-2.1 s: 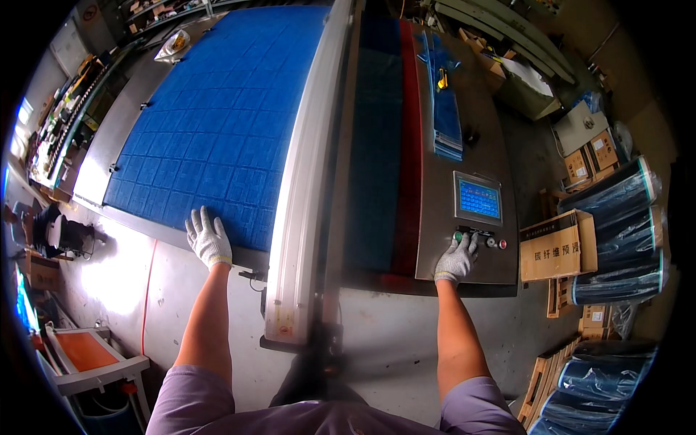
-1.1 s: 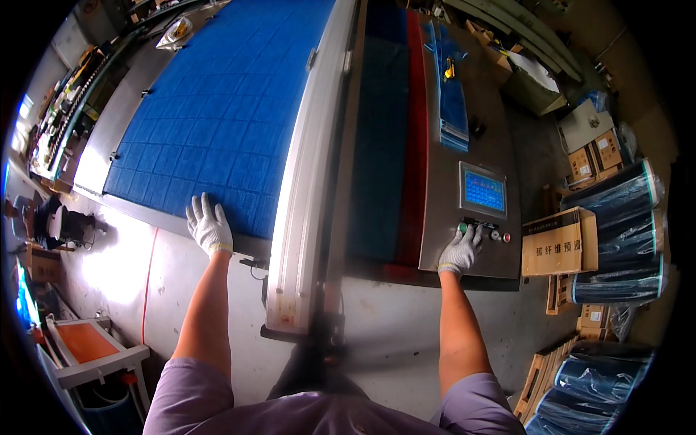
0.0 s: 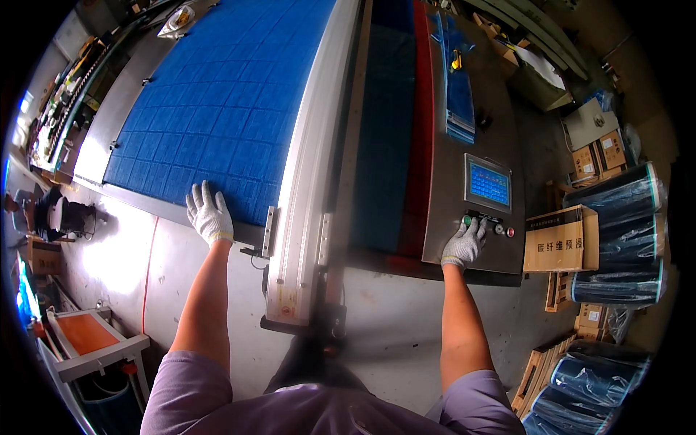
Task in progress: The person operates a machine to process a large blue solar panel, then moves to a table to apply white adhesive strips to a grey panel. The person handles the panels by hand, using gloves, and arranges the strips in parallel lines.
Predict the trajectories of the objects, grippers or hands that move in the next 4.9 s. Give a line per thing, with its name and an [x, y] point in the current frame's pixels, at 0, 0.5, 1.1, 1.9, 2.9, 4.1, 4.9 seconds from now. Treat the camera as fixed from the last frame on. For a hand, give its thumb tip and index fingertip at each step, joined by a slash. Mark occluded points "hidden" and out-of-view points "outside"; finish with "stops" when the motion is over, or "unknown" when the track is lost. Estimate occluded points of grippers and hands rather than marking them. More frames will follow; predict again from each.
left hand: [217, 194]/[203, 182] [214, 193]/[202, 181] [209, 192]/[197, 180] [203, 192]/[189, 179] unknown

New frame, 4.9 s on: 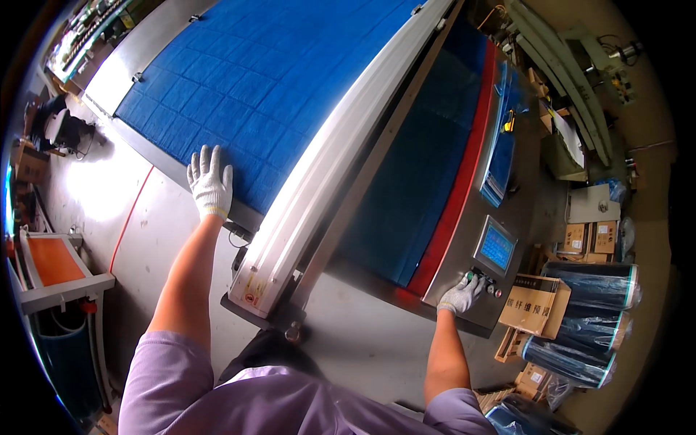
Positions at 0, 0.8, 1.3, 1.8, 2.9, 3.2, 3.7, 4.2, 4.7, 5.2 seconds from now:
long blue film-covered strip: hidden hidden [434, 182] [434, 182] [414, 155] [419, 167] [436, 187] [433, 204] [467, 184] [460, 200]
right hand: [468, 276]/[475, 273] [466, 277]/[475, 275] [461, 275]/[473, 272] [455, 271]/[468, 268] [408, 239]/[388, 227] [422, 232]/[408, 216] [458, 237]/[440, 236] [447, 330]/[462, 309] [436, 279]/[459, 268] [408, 263]/[404, 249]

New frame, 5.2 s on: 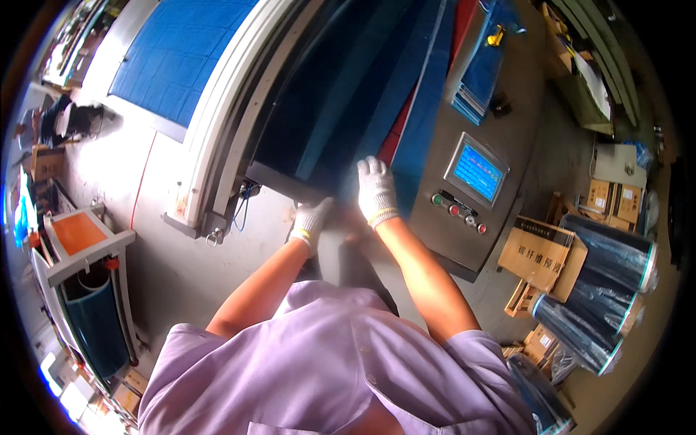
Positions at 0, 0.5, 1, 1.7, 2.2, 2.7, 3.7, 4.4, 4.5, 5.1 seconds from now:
stack of blue strips with grey backing: [343, 92] [343, 92] [346, 84] [319, 74] outside [403, 72] [423, 194] [428, 210] [427, 209] [438, 227]
left hand: [326, 200]/[326, 201] [308, 179]/[308, 186] [297, 179]/[296, 182] [289, 146]/[265, 111] unknown
right hand: [365, 181]/[360, 166] [332, 151]/[328, 147] [322, 142]/[320, 137] [311, 85]/[314, 75] unknown

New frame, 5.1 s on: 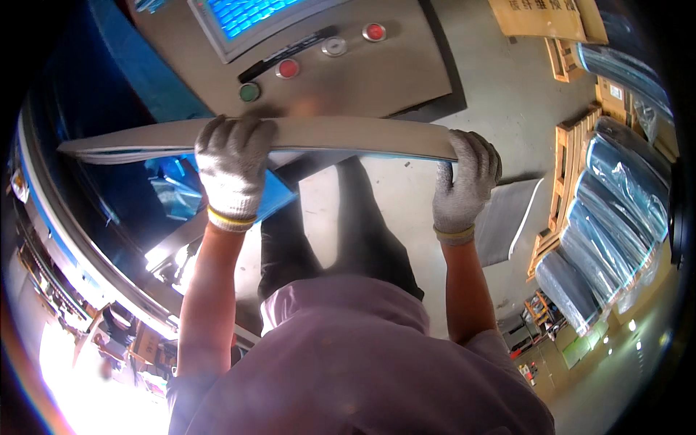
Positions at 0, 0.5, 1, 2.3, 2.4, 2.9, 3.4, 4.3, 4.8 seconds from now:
long blue film-covered strip: [147, 76] [147, 76] [147, 76] [147, 76] [147, 76] [147, 76] [147, 76] [142, 69] [101, 43]
stack of blue strips with grey backing: [277, 134] [320, 134] [321, 130] [230, 140] [202, 146] [91, 89] [178, 53] [128, 72] [89, 46]
left hand: [262, 142]/[269, 124] [246, 142]/[256, 116] [268, 135]/[268, 109] [206, 151]/[205, 124] [154, 147]/[151, 128] unknown
right hand: [439, 157]/[452, 130] [443, 152]/[463, 124] [437, 149]/[440, 130] [427, 156]/[422, 135] [428, 154]/[422, 132] [302, 188]/[310, 190] [289, 174]/[293, 150] [218, 172]/[204, 111] [189, 158]/[183, 100]

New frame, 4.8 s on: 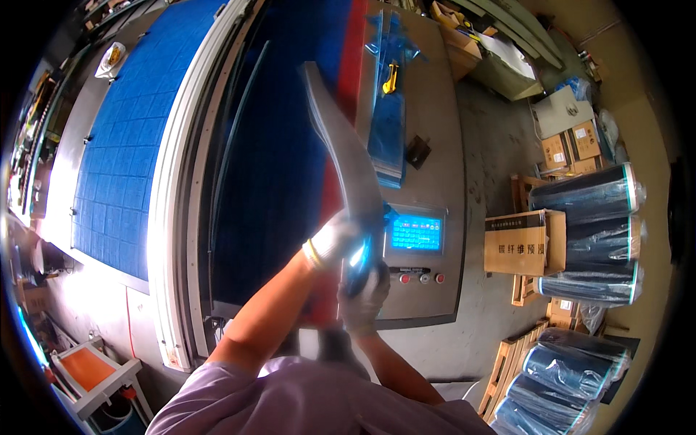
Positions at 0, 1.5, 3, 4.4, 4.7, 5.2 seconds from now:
long blue film-covered strip: [353, 179] [320, 212] [427, 69] [386, 118] stops
stack of blue strips with grey backing: [356, 176] [320, 208] [431, 65] [384, 118] stops
yellow utility knife: [390, 78] [384, 267] [371, 283] stops
narrow blue-and-white offcut strips: [233, 130] [233, 130] hidden [226, 149] [236, 185] [225, 199]
left hand: [367, 231]/[380, 211] [328, 250]/[335, 241] outside [237, 247]/[207, 251] [264, 276]/[247, 272] [246, 293]/[240, 292]
right hand: [341, 286]/[376, 266] [378, 286]/[388, 282] [424, 151]/[421, 139] [400, 289]/[398, 282] [401, 295]/[399, 289] [417, 292]/[419, 284]

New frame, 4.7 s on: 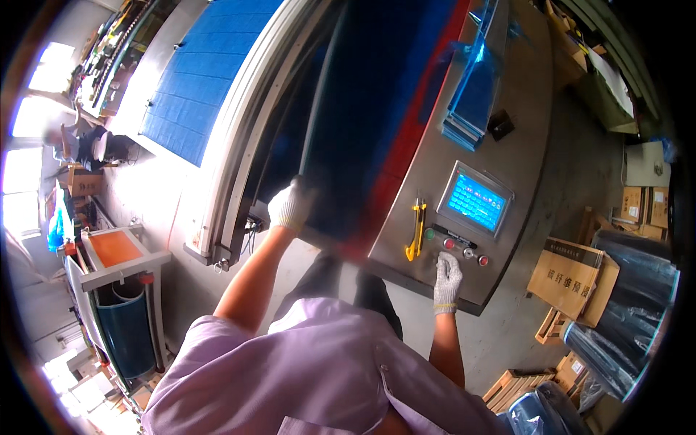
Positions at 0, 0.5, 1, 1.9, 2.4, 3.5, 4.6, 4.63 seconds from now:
narrow blue-and-white offcut strips: [316, 103] [302, 116] [345, 167] [394, 272] [512, 338] [620, 316] [581, 290] [581, 290]
left hand: [315, 190]/[300, 183] [292, 205]/[287, 201] [358, 284]/[358, 281] [384, 332]/[390, 315] [523, 386]/[530, 376] [620, 331]/[619, 329] [590, 301]/[585, 296] [590, 300]/[585, 296]
right hand: [440, 262]/[441, 255] [456, 267]/[462, 259] [458, 256]/[463, 245] [417, 331]/[414, 329] [520, 381]/[519, 377] [612, 336]/[613, 334] [567, 314]/[568, 315] [568, 312]/[570, 313]

